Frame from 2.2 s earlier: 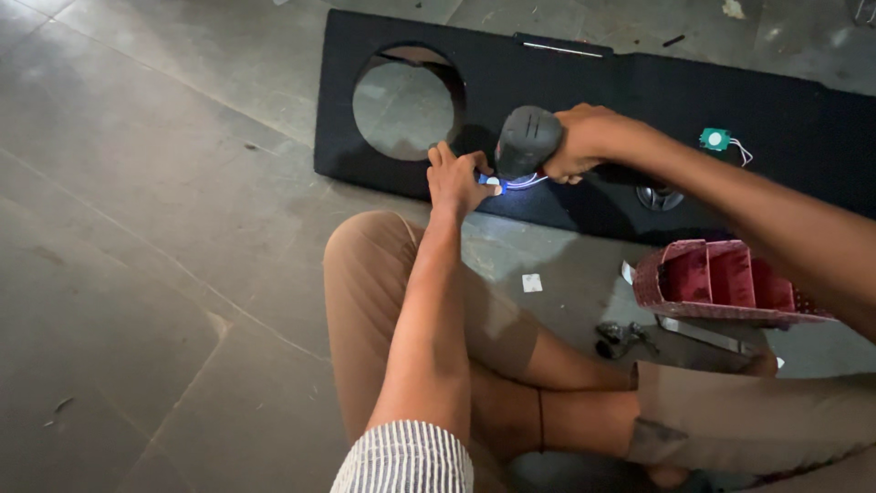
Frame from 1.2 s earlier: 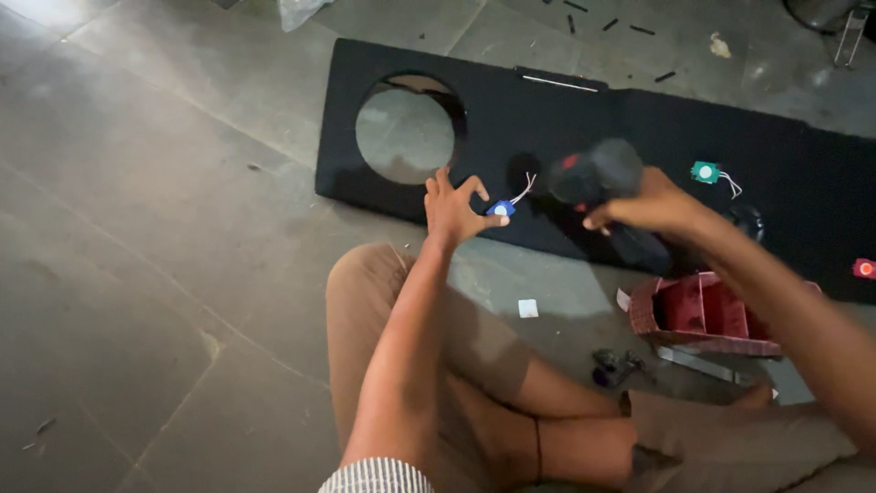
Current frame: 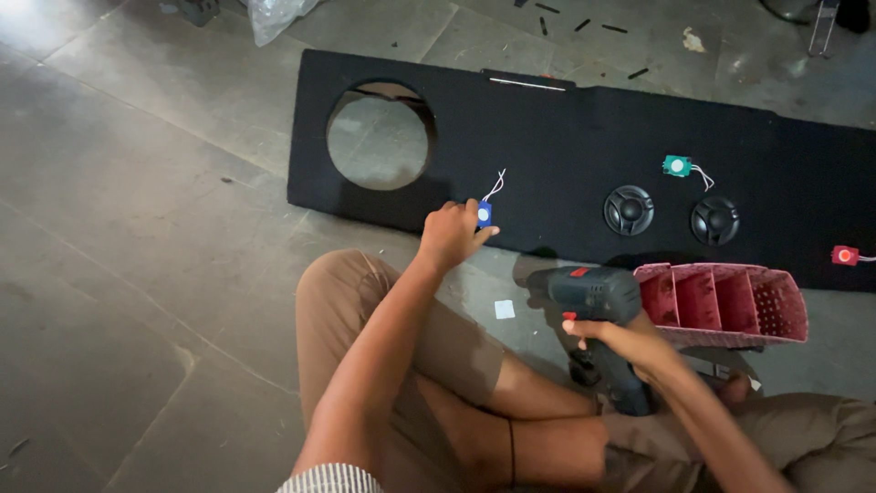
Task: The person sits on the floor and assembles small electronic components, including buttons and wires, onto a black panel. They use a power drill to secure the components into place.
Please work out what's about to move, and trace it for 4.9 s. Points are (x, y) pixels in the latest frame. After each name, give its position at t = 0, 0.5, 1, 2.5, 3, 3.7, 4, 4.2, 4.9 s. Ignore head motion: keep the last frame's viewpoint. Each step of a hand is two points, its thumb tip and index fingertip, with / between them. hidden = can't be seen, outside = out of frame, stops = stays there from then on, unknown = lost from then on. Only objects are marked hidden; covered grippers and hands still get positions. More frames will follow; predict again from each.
cordless power drill: (602, 304) (603, 304) (604, 301) (545, 184) (542, 178) (434, 152) (461, 115) (464, 116) (469, 124)
blue LED module with white wires: (483, 214) (469, 213) (468, 206) (464, 208) stops
left hand: (497, 228)/(470, 217) (464, 224)/(466, 200) (448, 220)/(466, 209) (465, 205)/(459, 209) stops
right hand: (566, 328)/(570, 305) (566, 327)/(570, 307) (568, 326)/(571, 314) (527, 212)/(534, 167) (521, 201)/(525, 173) (476, 185)/(486, 175) (486, 168)/(492, 166) (483, 167)/(493, 165) (493, 177)/(500, 179)

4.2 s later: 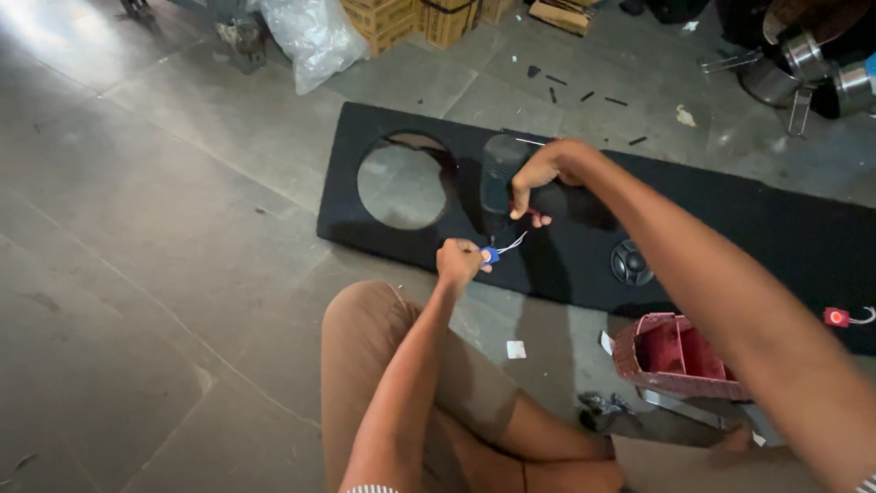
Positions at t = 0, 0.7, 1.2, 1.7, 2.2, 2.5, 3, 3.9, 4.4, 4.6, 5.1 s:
cordless power drill: (505, 170) (511, 183) (506, 186) (509, 189) (533, 214) (543, 231) (565, 281) (569, 363) stops
left hand: (484, 250)/(482, 255) (484, 248)/(482, 253) (487, 248)/(485, 253) (488, 250)/(485, 254) (487, 255)/(486, 259) (486, 254)/(482, 248) (484, 253)/(485, 254) (488, 257)/(478, 251) (488, 258)/(478, 245) (490, 261)/(482, 232) (484, 250)/(488, 242)
right hand: (515, 215)/(524, 213) (523, 224)/(529, 227) (526, 231)/(537, 234) (527, 235)/(539, 237) (543, 250)/(547, 252) (548, 257)/(547, 256) (552, 298)/(557, 274) (588, 364)/(583, 342) (547, 293)/(546, 279) (505, 251)/(509, 248) (499, 247)/(503, 249)

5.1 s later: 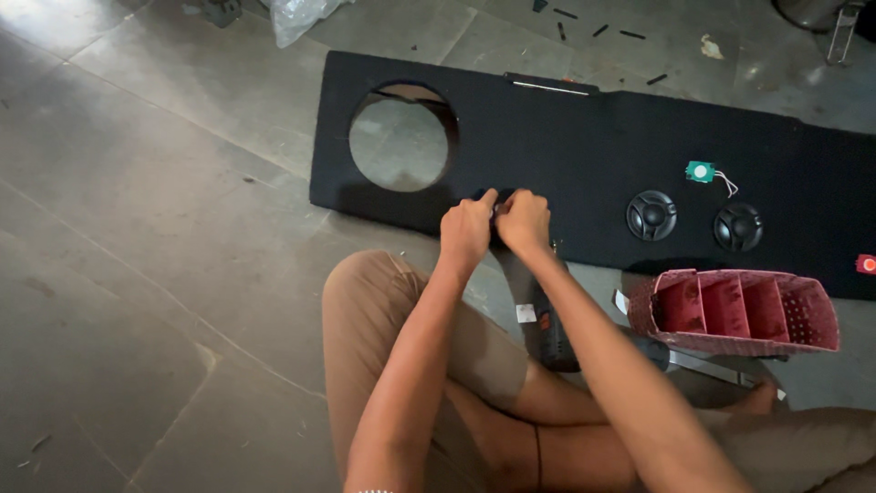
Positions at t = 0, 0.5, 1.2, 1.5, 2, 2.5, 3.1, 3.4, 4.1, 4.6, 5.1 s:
cordless power drill: (558, 338) (558, 338) (558, 338) (558, 338) (558, 338) (558, 338) (558, 338) (558, 338) (558, 338) (595, 324) (635, 227)
blue LED module with white wires: (494, 211) (489, 214) (500, 212) (508, 219) (481, 263) (499, 226) (495, 209) stops
left hand: (486, 208)/(491, 200) (496, 213)/(491, 208) (476, 196)/(465, 203) (507, 197)/(467, 180) (510, 204)/(469, 173) (482, 183)/(465, 182) (495, 202)/(481, 196) (491, 204)/(495, 194) (501, 218)/(501, 198) (503, 217)/(497, 203) (503, 220)/(499, 205)
right hand: (503, 205)/(508, 207) (506, 209)/(511, 210) (497, 204)/(502, 217) (497, 214)/(508, 218) (486, 250)/(502, 252) (514, 219)/(518, 215) (509, 206)/(508, 203) (507, 205)/(508, 201) (580, 257)/(584, 233) (596, 346)/(587, 273) (569, 238)/(573, 218)

